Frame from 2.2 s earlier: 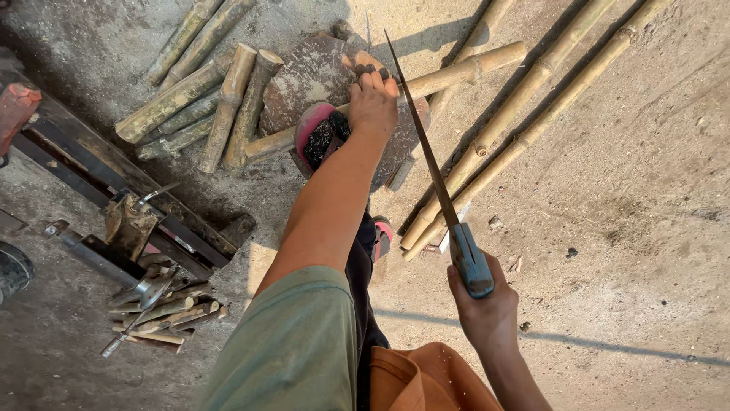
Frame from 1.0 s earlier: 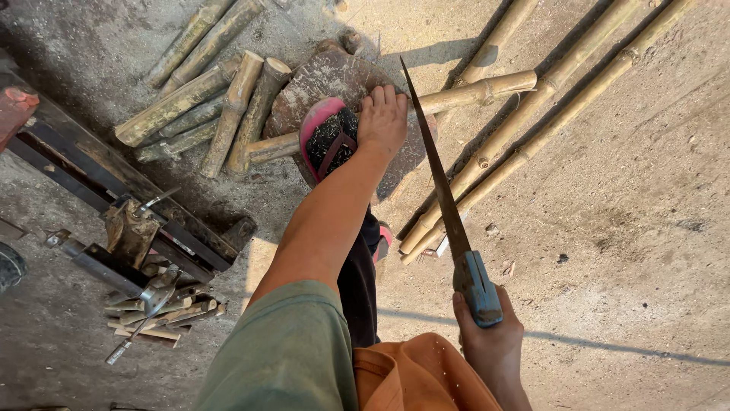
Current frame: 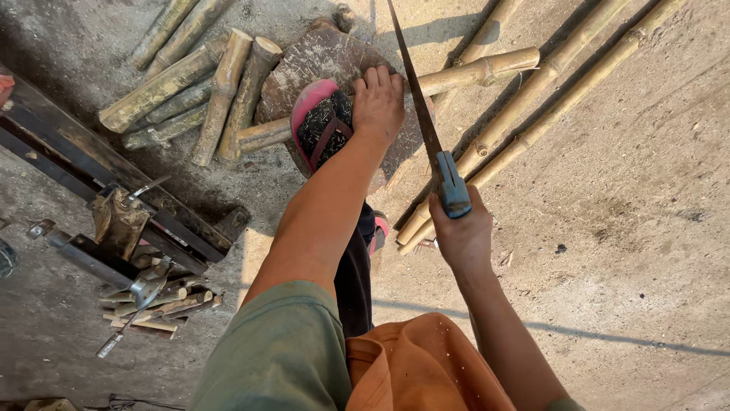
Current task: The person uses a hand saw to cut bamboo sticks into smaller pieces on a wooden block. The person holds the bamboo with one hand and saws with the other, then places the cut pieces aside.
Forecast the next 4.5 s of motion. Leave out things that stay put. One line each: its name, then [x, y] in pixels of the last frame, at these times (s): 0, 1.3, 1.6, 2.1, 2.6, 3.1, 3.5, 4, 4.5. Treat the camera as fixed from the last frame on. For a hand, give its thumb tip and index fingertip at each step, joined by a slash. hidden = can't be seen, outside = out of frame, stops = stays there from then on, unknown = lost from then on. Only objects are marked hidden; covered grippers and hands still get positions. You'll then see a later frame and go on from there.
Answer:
hand saw with blue handle: [431, 135] [441, 230] [428, 160] [431, 170] [409, 142] [402, 120] [402, 145] [406, 152] [411, 158]
tan bamboo stick: [388, 94] [381, 111] [382, 93] [371, 84] [349, 90] [350, 86] [352, 102] [350, 87] [350, 84]
left hand: [389, 95]/[391, 81] [379, 110]/[378, 96] [384, 98]/[383, 83] [375, 85]/[374, 71] [363, 94]/[359, 80] [361, 88]/[357, 75] [365, 98]/[360, 83] [361, 91]/[357, 77] [358, 91]/[354, 76]
right hand: [431, 197]/[446, 199] [445, 309]/[461, 292] [431, 233]/[442, 231] [434, 242]/[448, 233] [418, 208]/[432, 202] [406, 185]/[423, 180] [405, 209]/[421, 200] [413, 229]/[431, 215] [417, 234]/[433, 224]

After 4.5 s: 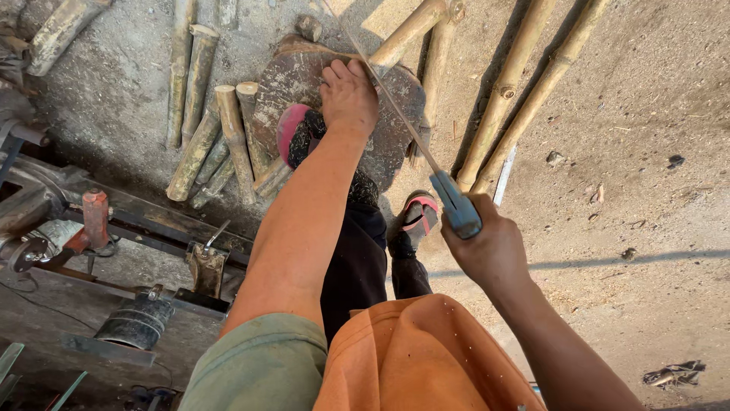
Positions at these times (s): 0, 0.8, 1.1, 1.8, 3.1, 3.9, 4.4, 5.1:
hand saw with blue handle: [420, 146] [442, 183] [408, 126] [427, 161] [457, 206] [407, 126] [407, 119] [428, 165]
tan bamboo stick: [351, 89] [355, 91] [356, 97] [353, 98] [350, 84] [365, 109] [365, 101] [349, 99]
right hand: [445, 222]/[463, 207] [465, 270]/[485, 246] [426, 194]/[444, 177] [450, 245]/[468, 223] [478, 293]/[502, 266] [430, 188]/[446, 175] [427, 186]/[444, 171] [455, 248]/[467, 229]

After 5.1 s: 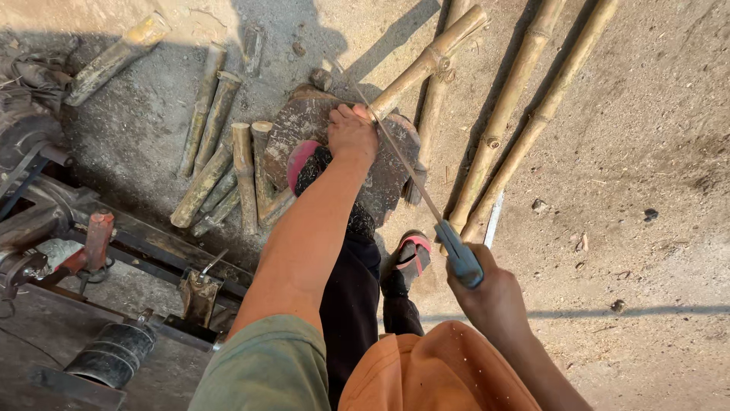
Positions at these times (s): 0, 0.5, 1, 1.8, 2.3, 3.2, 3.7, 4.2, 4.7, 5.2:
hand saw with blue handle: [424, 194] [409, 163] [405, 136] [440, 170] [476, 191] [349, 113] [299, 138] stops
tan bamboo stick: [358, 126] [352, 117] [330, 142] [332, 155] [290, 142] [307, 119] [311, 136] [286, 127] [180, 312] [255, 256]
bundle of short brown bamboo pieces: [253, 176] [253, 176] [253, 176] [253, 176] [253, 176] [253, 176] [231, 189] [202, 198] [87, 345] [188, 265]
left hand: [364, 125]/[353, 114] [358, 121]/[347, 109] [364, 118]/[354, 108] [373, 126]/[360, 106] [300, 124]/[276, 121] [321, 153]/[277, 141] [304, 160]/[290, 149] [282, 165]/[280, 144] [183, 352]/[178, 334] [246, 277]/[225, 251]
right hand: [451, 273]/[464, 254] [438, 237]/[453, 221] [432, 204]/[447, 196] [458, 233]/[472, 227] [504, 267]/[521, 257] [383, 190]/[381, 150] [334, 197]/[342, 166] [280, 183]/[300, 160] [202, 372]/[198, 328] [247, 302]/[266, 278]

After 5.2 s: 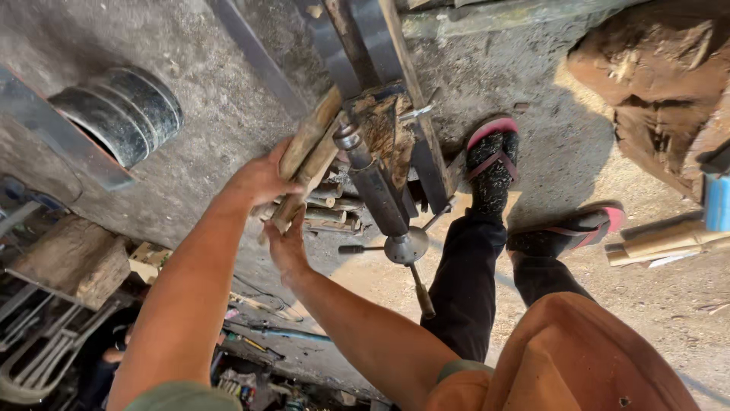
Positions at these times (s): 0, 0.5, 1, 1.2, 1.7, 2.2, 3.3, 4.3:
tan bamboo stick: [310, 169] [317, 151] [303, 191] [303, 191] [303, 191] hidden hidden hidden
bundle of short brown bamboo pieces: [306, 143] [287, 131] [271, 184] [271, 184] [271, 184] hidden hidden hidden
pair of short bamboo offcuts: hidden hidden hidden outside outside outside [275, 224] [312, 179]
bunch of greenish bamboo pieces: [490, 11] [490, 11] [490, 11] [490, 11] [490, 11] [490, 11] [490, 11] [597, 61]
left hand: [301, 194]/[290, 136] [332, 143]/[307, 104] [313, 152]/[258, 113] [401, 200]/[366, 154] [629, 170]/[594, 129] [533, 129]/[494, 129] [548, 168]/[514, 163] [580, 80]/[557, 71]
right hand: [267, 221]/[304, 206] [478, 359]/[419, 362] [440, 224]/[426, 183] [591, 212]/[582, 183] outside outside [368, 324]/[324, 181] [608, 75]/[589, 56]

